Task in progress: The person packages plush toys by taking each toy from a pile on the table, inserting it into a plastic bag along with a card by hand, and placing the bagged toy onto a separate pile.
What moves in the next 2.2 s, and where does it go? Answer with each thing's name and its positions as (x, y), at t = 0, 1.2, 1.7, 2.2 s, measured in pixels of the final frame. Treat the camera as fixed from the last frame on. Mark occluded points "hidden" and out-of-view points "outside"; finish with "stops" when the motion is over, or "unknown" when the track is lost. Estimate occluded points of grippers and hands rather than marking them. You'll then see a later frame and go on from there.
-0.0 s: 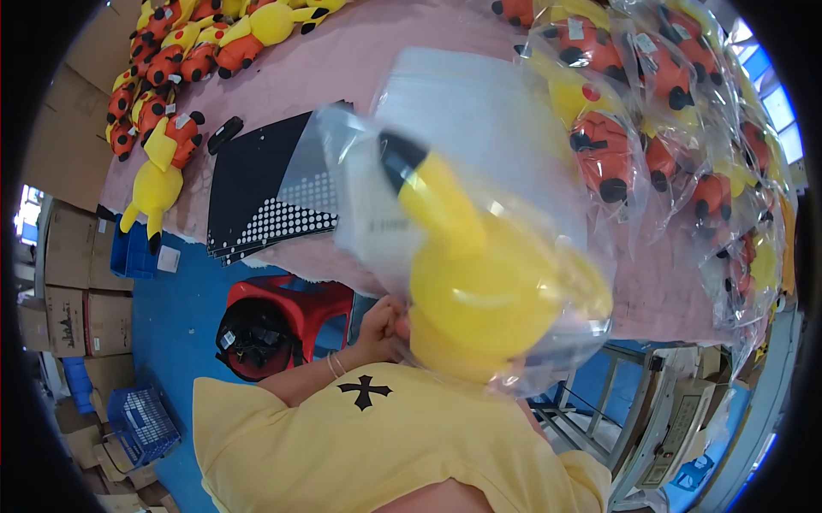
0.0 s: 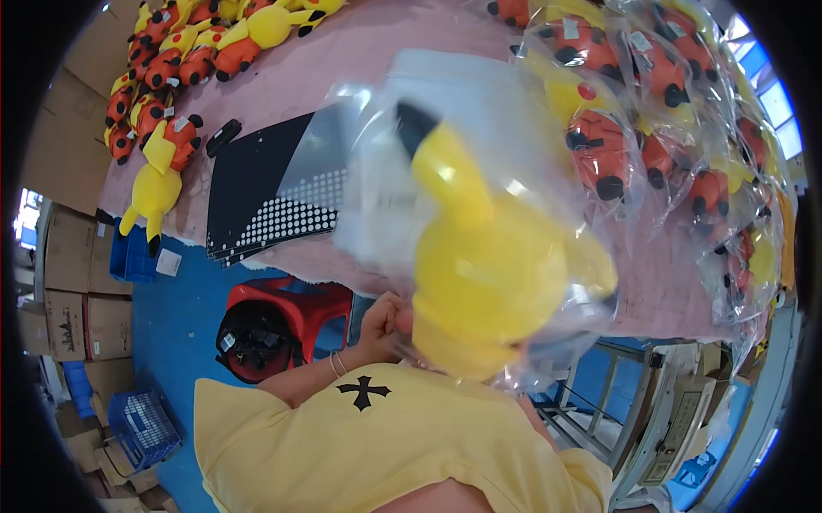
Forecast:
yellow and red plush toy in a clear plastic bag: (488, 276) hidden hidden (746, 80)

